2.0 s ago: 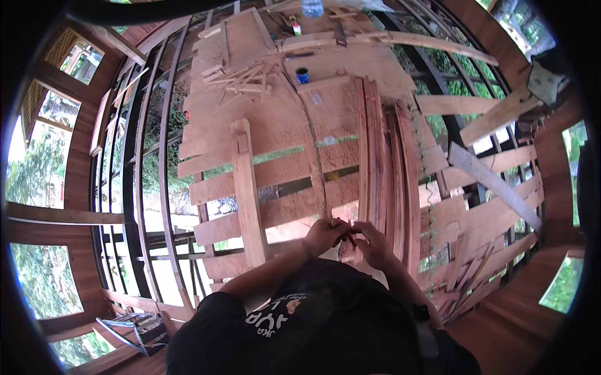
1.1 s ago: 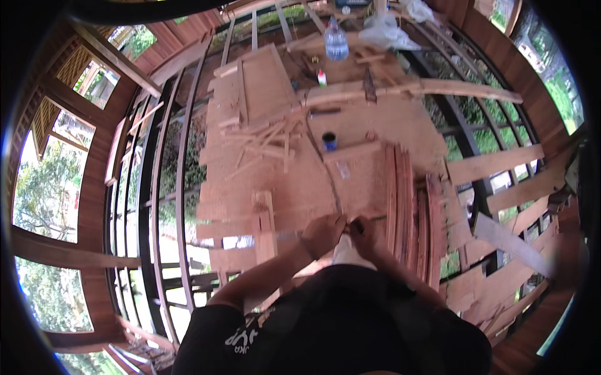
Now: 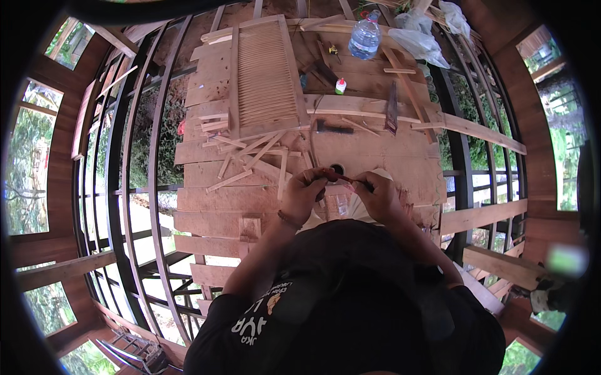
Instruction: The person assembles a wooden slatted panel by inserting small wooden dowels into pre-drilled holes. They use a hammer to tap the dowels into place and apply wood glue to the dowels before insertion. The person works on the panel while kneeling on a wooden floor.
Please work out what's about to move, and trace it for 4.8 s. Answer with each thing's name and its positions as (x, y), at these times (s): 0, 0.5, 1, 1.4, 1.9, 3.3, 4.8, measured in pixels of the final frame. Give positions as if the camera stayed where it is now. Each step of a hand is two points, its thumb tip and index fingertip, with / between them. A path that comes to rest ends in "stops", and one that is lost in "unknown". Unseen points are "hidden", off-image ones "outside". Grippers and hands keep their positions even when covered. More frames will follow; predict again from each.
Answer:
thin reddish flexible strip: (339, 176) (353, 125) (342, 117) (312, 122) (310, 121) (308, 120) (309, 115)
small thin wooden dowel: hidden hidden hidden hidden (296, 159) (298, 158) (311, 127)
left hand: (325, 176)/(332, 172) (339, 132)/(338, 135) (327, 154)/(327, 157) (311, 177)/(310, 176) (299, 160)/(297, 159) (304, 158)/(301, 157) (309, 129)/(310, 128)
right hand: (355, 184)/(355, 181) (362, 125)/(363, 125) (348, 118)/(348, 119) (317, 122)/(318, 123) (313, 120)/(313, 122) (311, 123)/(312, 123) (317, 126)/(316, 123)

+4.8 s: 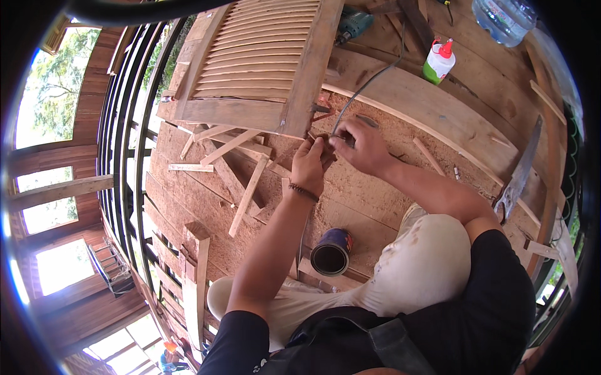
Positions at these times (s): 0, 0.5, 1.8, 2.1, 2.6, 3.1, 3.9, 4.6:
small thin wooden dowel: (324, 138) (328, 130) (319, 122) (319, 121) (315, 120) (314, 122) (328, 126) (371, 186)
left hand: (318, 139)/(324, 136) (313, 137)/(319, 133) (296, 131)/(301, 127) (295, 130)/(300, 126) (292, 127)/(297, 124) (292, 128)/(297, 125) (297, 128)/(302, 125) (313, 121)/(316, 115)
right hand: (336, 142)/(340, 132) (336, 136)/(338, 135) (321, 131)/(327, 132) (321, 129)/(327, 131) (316, 128)/(321, 129) (313, 126)/(319, 128) (339, 130)/(345, 134) (382, 196)/(387, 192)

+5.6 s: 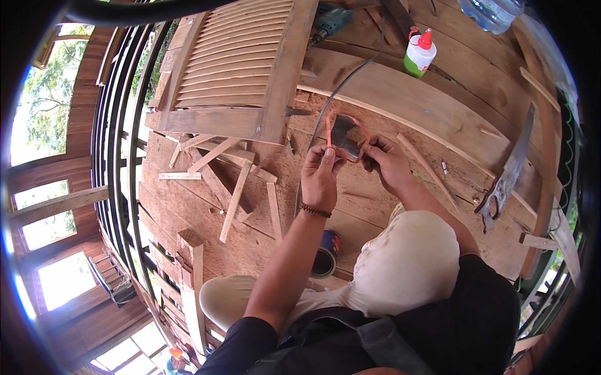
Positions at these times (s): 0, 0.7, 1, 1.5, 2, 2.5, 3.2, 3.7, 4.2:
thin reddish flexible strip: (340, 141) (366, 143) (365, 146) (369, 142) (368, 148) (370, 151) (345, 158) (348, 165) (340, 158)
left hand: (327, 151)/(330, 149) (350, 158)/(356, 160) (356, 163)/(359, 164) (357, 171)/(357, 159) (351, 176)/(355, 155) (349, 171)/(349, 150) (334, 156)/(335, 149) (335, 156)/(338, 153) (326, 150)/(328, 148)
right hand: (366, 144)/(363, 148) (375, 131)/(368, 139) (372, 131)/(368, 137) (375, 129)/(369, 133) (373, 131)/(367, 137) (373, 140)/(364, 142) (347, 169)/(345, 157) (347, 161)/(344, 170) (344, 173)/(343, 167)

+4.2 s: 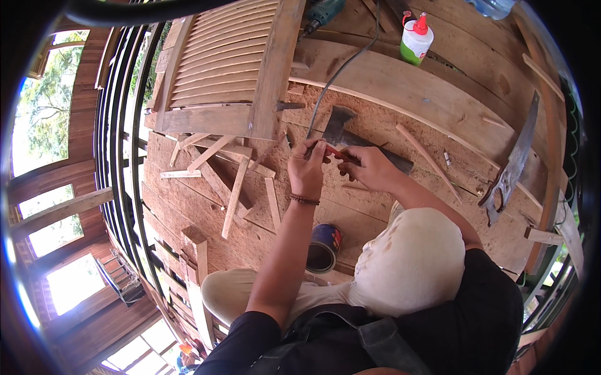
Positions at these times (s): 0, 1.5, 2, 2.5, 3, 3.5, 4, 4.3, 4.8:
black-handled hatchet hammer: (357, 142) (357, 142) (357, 142) (360, 144) (371, 150) (391, 146) (384, 140) (384, 140) (424, 107)
thin reddish flexible strip: (334, 152) (333, 159) (341, 153) (348, 153) (325, 142) (361, 149) (366, 157) (381, 145) (396, 121)
left hand: (322, 143)/(324, 142) (322, 152)/(330, 144) (332, 158)/(337, 155) (337, 157)/(341, 161) (320, 148)/(324, 154) (358, 154)/(354, 164) (360, 151)/(361, 161) (362, 141)/(359, 147) (387, 104)/(380, 113)
right hand: (341, 166)/(340, 160) (348, 157)/(345, 155) (362, 148)/(363, 142) (368, 153)/(365, 137) (384, 174)/(387, 159) (400, 169)/(403, 159) (395, 157)/(400, 149) (394, 163)/(398, 156) (423, 135)/(429, 124)

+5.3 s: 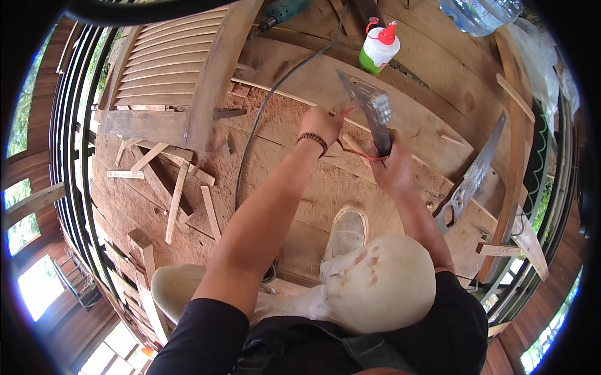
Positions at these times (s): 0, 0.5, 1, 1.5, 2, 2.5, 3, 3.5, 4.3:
thin reddish flexible strip: (346, 131) (327, 130) (272, 148) (286, 155) (290, 154) (293, 157) (295, 154) (299, 165) (302, 162)
left hand: (343, 116)/(332, 125) (319, 117)/(319, 122) (273, 133)/(278, 130) (264, 141)/(272, 133) (272, 147)/(291, 146) (280, 156)/(298, 153) (268, 147)/(280, 144) (282, 159)/(282, 146) (297, 168)/(303, 166)
right hand: (370, 145)/(379, 135) (369, 152)/(378, 142) (362, 132)/(371, 108) (296, 179)/(299, 173) (299, 177)/(302, 171) (304, 165)/(303, 160) (296, 172)/(305, 160) (303, 172)/(311, 169) (310, 154)/(305, 156)

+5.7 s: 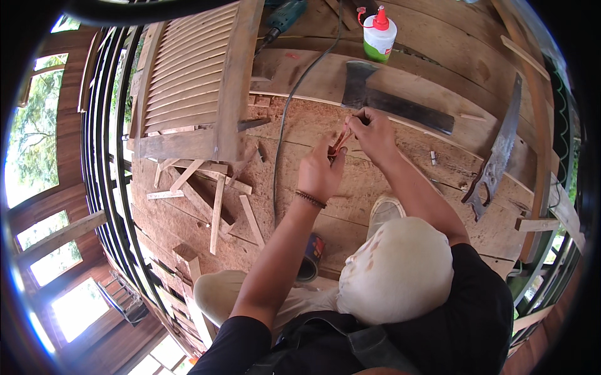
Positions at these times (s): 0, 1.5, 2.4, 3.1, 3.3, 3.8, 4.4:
black-handled hatchet hammer: (394, 104) (404, 104) (386, 109) (382, 95) (380, 95) (404, 100) (405, 106)
thin reddish flexible strip: (340, 141) (338, 91) (340, 88) (342, 94) (319, 94) (319, 118) (315, 157)
left hand: (342, 151)/(334, 140) (335, 87)/(338, 92) (339, 89)/(339, 95) (332, 91)/(335, 94) (306, 95)/(312, 97) (304, 125)/(312, 126) (323, 172)/(324, 169)
right hand: (349, 118)/(352, 126) (408, 126)/(413, 115) (400, 128)/(404, 112) (401, 114)/(407, 102) (404, 114)/(405, 101) (407, 110)/(413, 90) (315, 152)/(315, 153)

